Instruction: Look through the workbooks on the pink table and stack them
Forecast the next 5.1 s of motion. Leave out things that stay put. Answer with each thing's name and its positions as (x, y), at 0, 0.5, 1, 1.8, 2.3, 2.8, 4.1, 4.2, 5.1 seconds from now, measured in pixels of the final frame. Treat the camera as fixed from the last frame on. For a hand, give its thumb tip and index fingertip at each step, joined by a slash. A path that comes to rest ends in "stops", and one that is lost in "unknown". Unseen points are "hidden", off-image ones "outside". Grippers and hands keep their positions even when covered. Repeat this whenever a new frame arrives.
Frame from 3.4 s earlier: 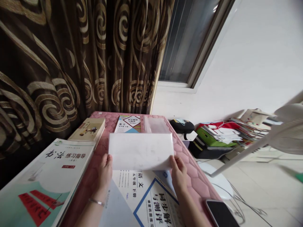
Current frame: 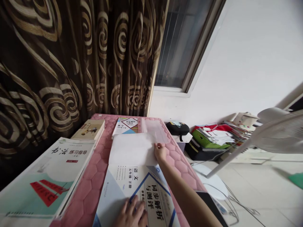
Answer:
Chinese language workbook with clear plastic cover: (134, 174) (132, 183) (134, 186) (135, 184) (133, 183) (133, 184) (133, 184) (134, 183) (136, 182)
right hand: (155, 144)/(155, 147) (155, 151)/(155, 155) (157, 155)/(157, 160) (164, 155)/(165, 161) (156, 153)/(155, 156) (155, 153)/(154, 155) (143, 163)/(147, 155) (143, 163)/(147, 155) (146, 151)/(151, 146)

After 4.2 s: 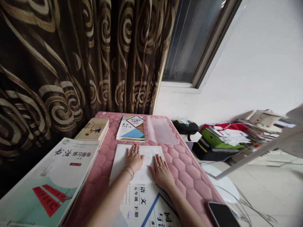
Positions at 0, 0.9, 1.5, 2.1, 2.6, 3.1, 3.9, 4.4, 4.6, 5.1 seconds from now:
left hand: (143, 154)/(139, 146) (133, 154)/(130, 146) (148, 156)/(145, 148) (136, 154)/(138, 146) (122, 154)/(120, 147) (120, 168)/(120, 160) stops
right hand: (150, 166)/(154, 157) (153, 152)/(158, 147) (152, 154)/(157, 147) (136, 152)/(138, 146) (150, 152)/(157, 147) (130, 154)/(135, 149) (116, 153)/(121, 150) (117, 145)/(121, 145) (116, 153)/(120, 150) (118, 144)/(121, 143)

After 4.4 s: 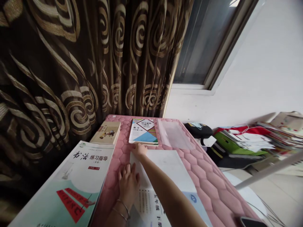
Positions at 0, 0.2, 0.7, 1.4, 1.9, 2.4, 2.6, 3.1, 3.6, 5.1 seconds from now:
left hand: (136, 173)/(134, 164) (136, 173)/(135, 166) (136, 174)/(134, 164) (149, 174)/(147, 165) (186, 179)/(180, 165) (186, 180)/(180, 166) (186, 180)/(181, 168) (186, 180)/(182, 168) (187, 180)/(182, 169) (139, 158)/(134, 148)
right hand: (130, 148)/(134, 149) (130, 157)/(134, 154) (131, 147)/(134, 147) (176, 175)/(173, 167) (180, 161)/(181, 161) (179, 158)/(182, 158) (181, 163)/(184, 162) (177, 155)/(182, 156) (177, 152)/(182, 155) (165, 155)/(170, 151)

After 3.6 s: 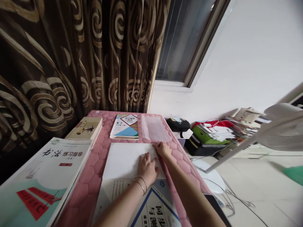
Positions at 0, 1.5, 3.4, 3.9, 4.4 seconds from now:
left hand: (159, 168)/(157, 159) (118, 152)/(114, 143) (128, 148)/(129, 143) (126, 148)/(123, 144) (99, 170)/(96, 173)
right hand: (155, 145)/(159, 147) (143, 148)/(149, 144) unknown

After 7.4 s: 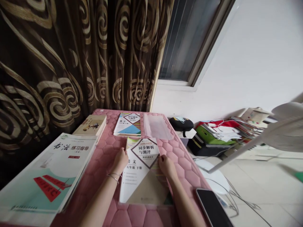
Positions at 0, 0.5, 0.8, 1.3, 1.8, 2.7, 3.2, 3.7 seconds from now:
left hand: (124, 151)/(124, 149) (125, 152)/(126, 152) (125, 152)/(126, 152) (122, 150)/(123, 152) (121, 151)/(122, 152) (134, 157)/(136, 149) (131, 161)/(128, 151) (147, 156)/(146, 147)
right hand: (160, 156)/(158, 160) (157, 154)/(158, 161) (158, 154)/(158, 159) (156, 152)/(153, 155) unknown

